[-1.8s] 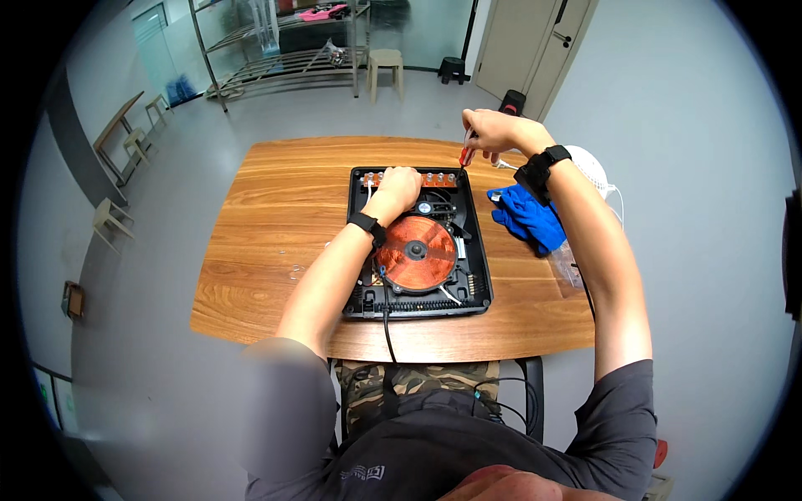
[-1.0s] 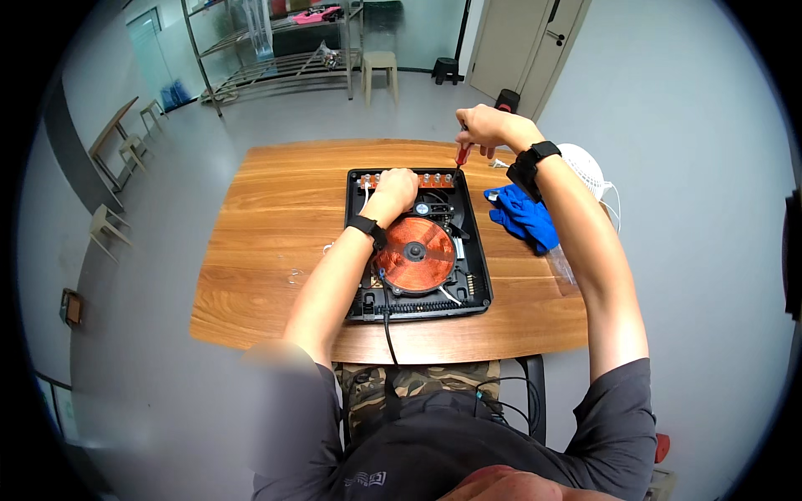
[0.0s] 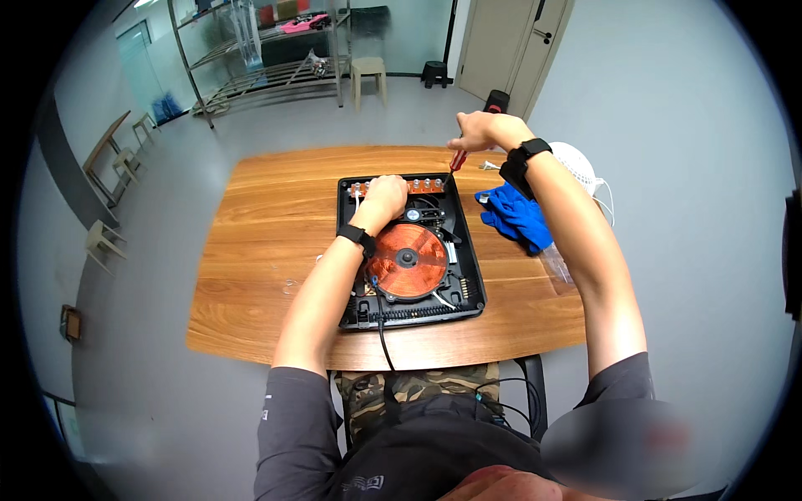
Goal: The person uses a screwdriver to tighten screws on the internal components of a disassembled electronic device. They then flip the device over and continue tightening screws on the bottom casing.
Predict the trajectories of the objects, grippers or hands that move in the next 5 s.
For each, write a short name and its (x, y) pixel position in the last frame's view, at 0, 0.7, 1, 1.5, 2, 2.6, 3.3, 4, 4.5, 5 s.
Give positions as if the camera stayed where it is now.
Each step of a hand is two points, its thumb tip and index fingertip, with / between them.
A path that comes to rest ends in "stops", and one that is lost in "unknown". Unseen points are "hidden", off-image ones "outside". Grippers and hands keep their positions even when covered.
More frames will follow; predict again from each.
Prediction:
left hand: (402, 193)/(397, 195) (396, 195)/(397, 194) (403, 192)/(400, 193) (403, 191)/(398, 193) (400, 195)/(401, 195) (406, 192)/(399, 195) (405, 194)/(400, 194) (347, 207)/(357, 195) (280, 271)/(283, 264) (293, 282)/(291, 275)
right hand: (456, 142)/(470, 136) (447, 143)/(461, 136) (444, 137)/(457, 135) (451, 147)/(451, 128) (439, 137)/(461, 137) (445, 142)/(461, 138) (452, 148)/(472, 147) (445, 147)/(462, 138) (441, 143)/(456, 140) (447, 142)/(457, 139)

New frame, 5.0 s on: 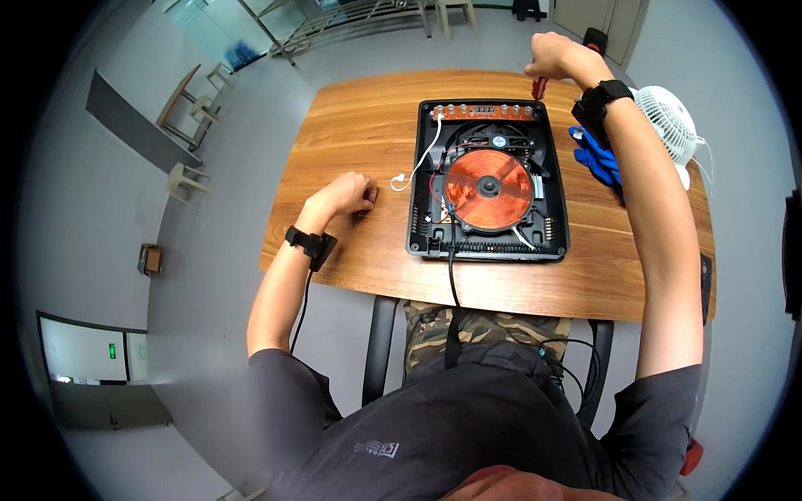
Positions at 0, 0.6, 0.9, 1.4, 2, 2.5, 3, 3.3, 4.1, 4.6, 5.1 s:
red-handled screwdriver: (539, 88) (535, 89) (536, 89) (535, 89) (447, 105) (443, 118) (446, 117) (445, 117) (510, 84) (548, 75) (541, 78)
left hand: (370, 206)/(368, 199) (369, 199)/(371, 195) (370, 193)/(372, 191) (369, 180)/(373, 176) (423, 155)/(419, 146) (428, 163)/(425, 153) (429, 163)/(427, 154) (430, 165)/(429, 155) (459, 141)/(465, 117) (456, 134)/(467, 131) (452, 138)/(459, 136)
right hand: (535, 68)/(546, 66) (531, 74)/(539, 68) (531, 75)/(539, 68) (527, 75)/(542, 68) (443, 94)/(459, 79) (436, 109)/(450, 89) (439, 107)/(453, 88) (442, 107)/(456, 89) (497, 72)/(519, 59) (538, 62)/(558, 55) (532, 65)/(549, 58)

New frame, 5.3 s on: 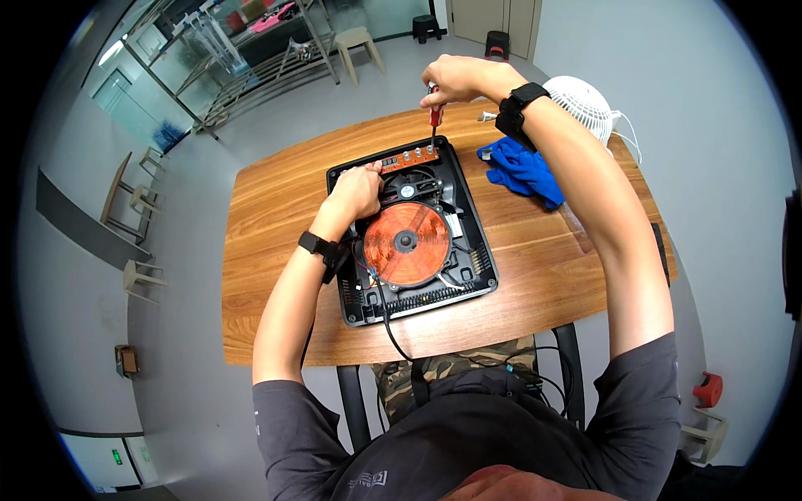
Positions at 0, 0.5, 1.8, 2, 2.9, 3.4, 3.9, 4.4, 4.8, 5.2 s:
right hand: (421, 105)/(439, 90) (436, 102)/(443, 107) (420, 92)/(423, 87) (418, 91)/(423, 88) (429, 92)/(426, 89) (424, 98)/(432, 91) (417, 102)/(427, 100) (433, 102)/(430, 89) (432, 101)/(435, 88) (413, 99)/(437, 95)

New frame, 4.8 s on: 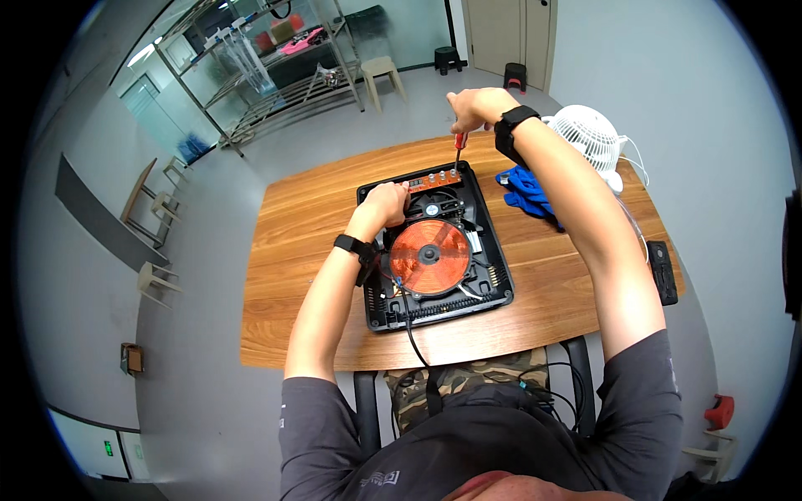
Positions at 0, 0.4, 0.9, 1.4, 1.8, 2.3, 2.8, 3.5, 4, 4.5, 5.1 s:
right hand: (458, 128)/(460, 116) (441, 125)/(462, 122) (456, 127)/(458, 128) (457, 125)/(451, 112) (448, 124)/(457, 115) (461, 126)/(468, 113) (457, 126)/(471, 121) (452, 129)/(468, 125) (446, 128)/(463, 127) (462, 143)/(469, 132) (451, 133)/(466, 126)

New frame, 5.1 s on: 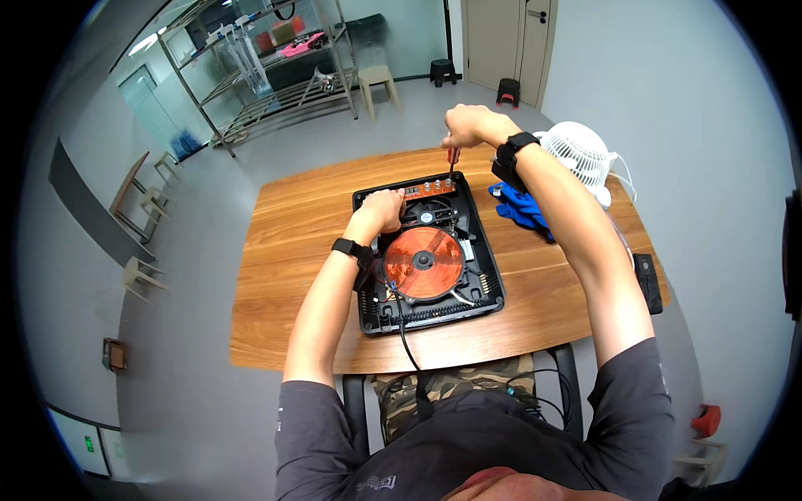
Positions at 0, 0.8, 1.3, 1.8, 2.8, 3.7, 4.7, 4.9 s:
red-handled screwdriver: (452, 155) (506, 196) (515, 227) (512, 234) (506, 226) stops
left hand: (390, 214)/(395, 212) (398, 210)/(399, 205) (392, 214)/(402, 209) (340, 256)/(341, 252) (375, 272)/(371, 267) (381, 272)/(381, 269) stops
right hand: (447, 144)/(462, 137) (508, 191)/(527, 186) (515, 238)/(533, 231) (510, 237)/(529, 230) (482, 254)/(496, 237) (483, 253)/(498, 238) (483, 259)/(498, 241) (486, 252)/(502, 242)

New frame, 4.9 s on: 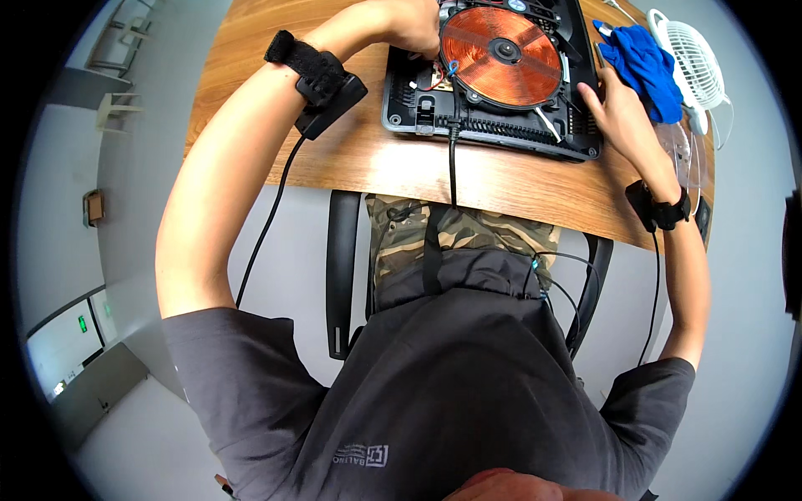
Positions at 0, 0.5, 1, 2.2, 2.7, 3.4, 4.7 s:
left hand: (432, 54)/(415, 51) (435, 63)/(419, 50) (407, 71)/(412, 60) (424, 57)/(416, 54) (422, 56)/(414, 56) (426, 59)/(415, 55) (426, 63)/(416, 58)
right hand: (580, 86)/(600, 85) (578, 82)/(597, 78) (573, 82)/(595, 74) (568, 58)/(587, 59) stops

